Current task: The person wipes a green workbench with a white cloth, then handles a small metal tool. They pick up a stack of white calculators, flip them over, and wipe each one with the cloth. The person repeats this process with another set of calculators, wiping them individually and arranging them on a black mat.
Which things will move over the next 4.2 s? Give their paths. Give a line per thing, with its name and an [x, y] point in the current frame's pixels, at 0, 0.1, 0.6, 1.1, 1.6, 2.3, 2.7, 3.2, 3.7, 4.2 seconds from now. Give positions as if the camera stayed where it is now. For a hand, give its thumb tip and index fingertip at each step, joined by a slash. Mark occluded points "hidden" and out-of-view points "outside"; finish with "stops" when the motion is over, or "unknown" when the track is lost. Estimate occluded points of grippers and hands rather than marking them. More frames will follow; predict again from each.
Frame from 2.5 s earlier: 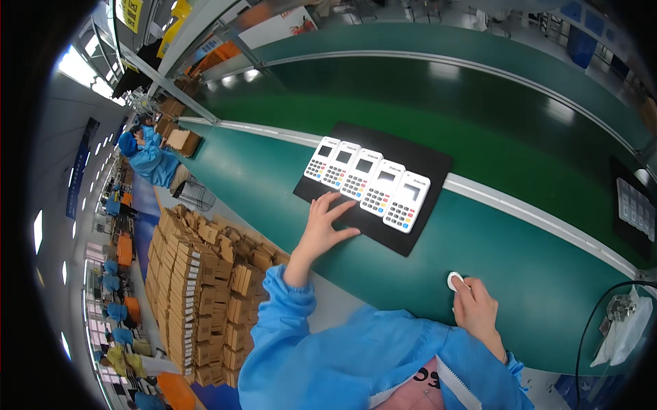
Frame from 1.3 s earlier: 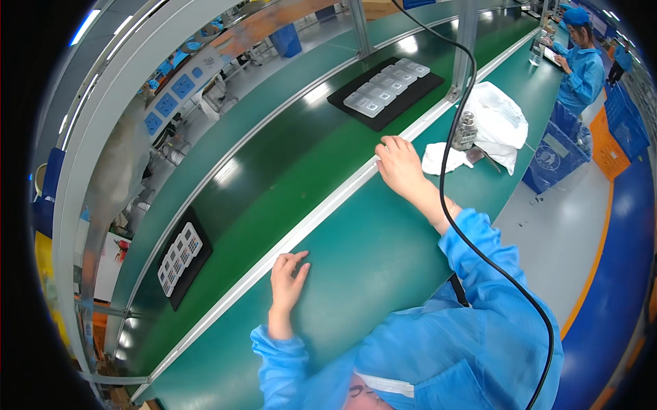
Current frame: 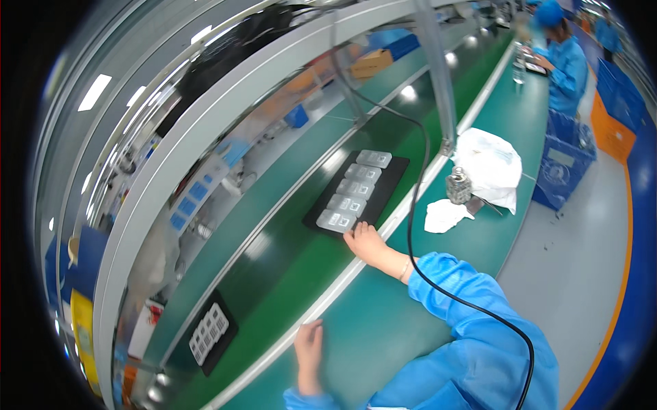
black mat: [356, 196] [345, 212] [357, 334] [364, 353] [368, 352] [366, 349] [372, 344] [373, 342] [371, 346] [367, 349]
white calculator with grey back: [336, 221] [331, 240] [331, 365] [327, 384] [322, 383] [323, 386] [342, 383] [344, 375] [334, 377] [323, 380]
white calculator with grey back: [346, 205] [339, 222] [347, 347] [349, 370] [347, 374] [344, 374] [362, 366] [369, 358] [353, 362] [342, 367]
white calculator with grey back: [355, 190] [344, 206] [357, 330] [366, 354] [368, 359] [368, 359] [383, 348] [390, 340] [375, 346] [362, 352]
white calculator with grey back: [363, 174] [350, 189] [367, 313] [385, 335] [383, 340] [382, 341] [392, 331] [396, 325] [388, 330] [380, 335]
white calculator with grey back: [374, 159] [358, 172] [378, 298] [407, 317] [403, 320] [407, 322] [420, 308] [430, 297] [416, 308] [400, 316]
left hand: [319, 328]/[320, 323] [316, 329]/[316, 324] [278, 329]/[279, 325] [300, 386]/[300, 382] [380, 390]/[347, 371] [365, 395]/[319, 380] [371, 401]/[320, 386] [367, 398]/[321, 380] [361, 396]/[316, 380] [354, 398]/[314, 380]
right hand: [354, 241]/[353, 232] [356, 258]/[352, 249] [372, 407]/[364, 406] [429, 327]/[427, 313] [415, 352]/[408, 303] [419, 354]/[411, 305] [434, 301]/[425, 293] [436, 283]/[431, 282] [426, 288]/[412, 276] [414, 309]/[398, 295]

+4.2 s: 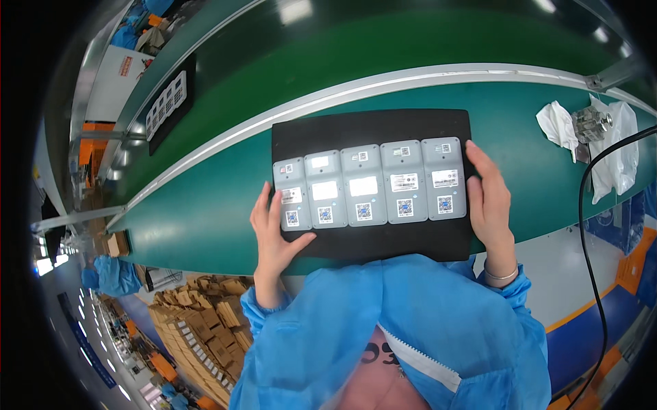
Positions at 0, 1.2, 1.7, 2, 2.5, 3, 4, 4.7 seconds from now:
white calculator with grey back: [292, 194] hidden hidden hidden [383, 180] [389, 181] [362, 177] [397, 172]
white calculator with grey back: [325, 190] hidden hidden hidden [385, 196] [391, 195] [361, 198] [395, 194]
white calculator with grey back: [363, 184] hidden hidden hidden [385, 220] [389, 218] [361, 219] [392, 216]
white calculator with grey back: [404, 181] hidden hidden hidden [379, 244] [383, 241] [362, 240] [388, 237]
white calculator with grey back: [443, 178] [376, 179] [378, 181] [378, 179] [375, 276] [377, 278] [364, 257] [384, 258]
small red and metallic tool: hidden hidden hidden hidden hidden hidden [592, 157] [584, 173]
left hand: [315, 237]/[282, 191] [350, 230]/[323, 172] [396, 234]/[357, 166] [359, 200]/[342, 155] [387, 285]/[343, 199] [391, 288]/[345, 198] [380, 216]/[372, 167] [396, 225]/[389, 172]
right hand: [463, 184]/[463, 154] [372, 209]/[397, 143] [391, 190]/[401, 134] [379, 204]/[386, 164] [376, 246]/[419, 181] [380, 233]/[408, 173] [438, 217]/[432, 167] [587, 177]/[589, 175]

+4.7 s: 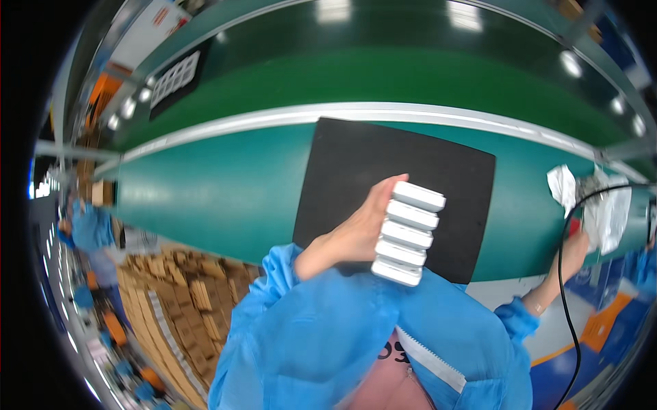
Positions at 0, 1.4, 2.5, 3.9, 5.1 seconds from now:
white calculator with grey back: [419, 196] [432, 195] [435, 194] [421, 200] [378, 183]
white calculator with grey back: [413, 215] [426, 212] hidden [414, 221] [383, 201]
white calculator with grey back: [407, 235] [419, 233] hidden [406, 240] [381, 219]
white calculator with grey back: [401, 253] [418, 252] hidden [401, 259] [386, 235]
white calculator with grey back: [396, 272] [411, 272] hidden [398, 277] [378, 252]
small red and metallic tool: [574, 225] [420, 233] hidden [569, 243] [562, 225]
left hand: [410, 244]/[418, 194] [412, 250]/[401, 181] [407, 248]/[412, 191] [404, 253]/[393, 185] [337, 213]/[341, 182]
right hand: [576, 229]/[577, 228] [436, 219]/[453, 215] [360, 220]/[366, 214] [569, 246]/[574, 243] [406, 245]/[407, 179]

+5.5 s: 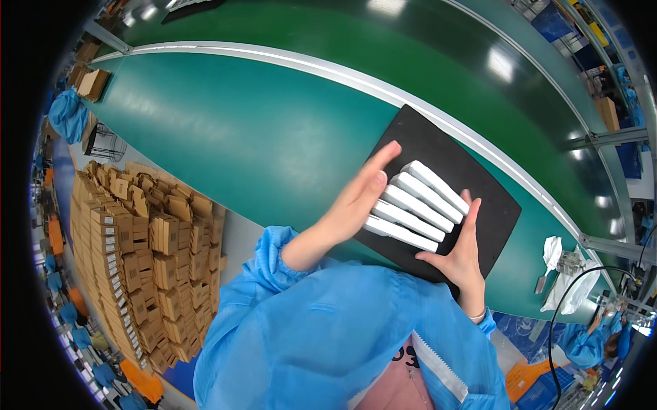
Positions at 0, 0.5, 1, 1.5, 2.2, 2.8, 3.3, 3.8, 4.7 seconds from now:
white calculator with grey back: [438, 187] [434, 187] [454, 200] [399, 176] [413, 195] [387, 180] [381, 166] [372, 178] [383, 178]
white calculator with grey back: [426, 199] [425, 198] [446, 209] [400, 192] [427, 195] [425, 194] [419, 193] [423, 199] [423, 199]
white calculator with grey back: [417, 210] [416, 211] [438, 223] [395, 206] [436, 204] [447, 215] stops
white calculator with grey back: [409, 222] [410, 223] [431, 237] [391, 220] [447, 217] [453, 223] [462, 227] [477, 233] [477, 233]
white calculator with grey back: [400, 236] [414, 239] [431, 263] [390, 235] [469, 242] [484, 245] [497, 244] stops
left hand: [381, 173]/[393, 145] [384, 164]/[405, 154] [407, 267]/[461, 210] [365, 235]/[382, 172] [388, 257]/[408, 189] [370, 227]/[417, 158] [394, 228]/[458, 184] [346, 225]/[367, 149] [352, 213]/[369, 169]
right hand: [416, 255]/[477, 195] [414, 257]/[465, 196] [412, 274]/[470, 204] [449, 220]/[470, 189] [458, 228]/[492, 194] [449, 274]/[499, 217] [440, 259]/[482, 200] [481, 253]/[519, 228] [510, 248]/[518, 236]

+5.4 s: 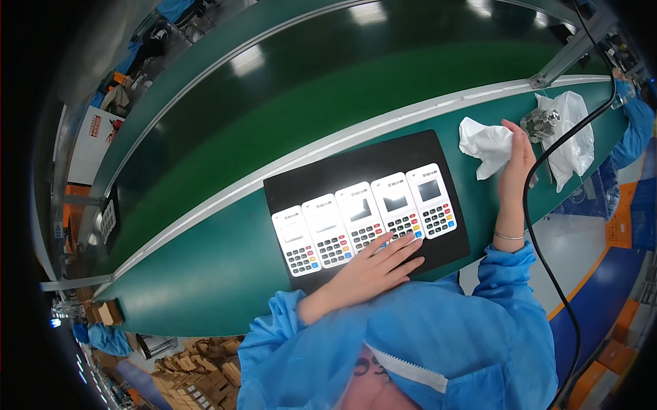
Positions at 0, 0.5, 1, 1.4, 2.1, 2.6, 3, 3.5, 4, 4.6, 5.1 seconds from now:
white cloth: [486, 143] [414, 163] [403, 168] [403, 168] [398, 167] [399, 169] [400, 168] [398, 170] [398, 170] [465, 124] [381, 151]
right hand: [517, 132]/[506, 131] [426, 171]/[417, 164] [413, 165]/[406, 165] [405, 173]/[403, 168] [395, 174]/[401, 165] [401, 177]/[403, 167] [403, 173]/[401, 164] [403, 172]/[405, 163] [403, 174]/[406, 164] [480, 90]/[469, 86] [380, 187]/[352, 176]

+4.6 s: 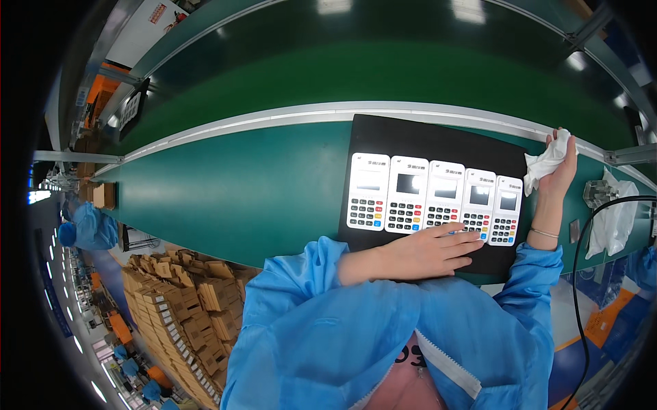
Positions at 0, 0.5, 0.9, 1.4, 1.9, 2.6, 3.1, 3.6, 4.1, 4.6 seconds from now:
white cloth: [546, 159] [488, 146] [453, 145] [450, 154] [571, 169] [538, 167] [544, 184] [612, 199] [614, 194] [490, 199]
right hand: [572, 138]/[563, 129] [470, 176]/[453, 154] [448, 184]/[425, 162] [469, 180]/[463, 165] [592, 195]/[592, 182] [572, 170]/[567, 157] [569, 170]/[566, 163] [610, 205]/[614, 196] [615, 204]/[620, 195] [491, 214]/[488, 200]

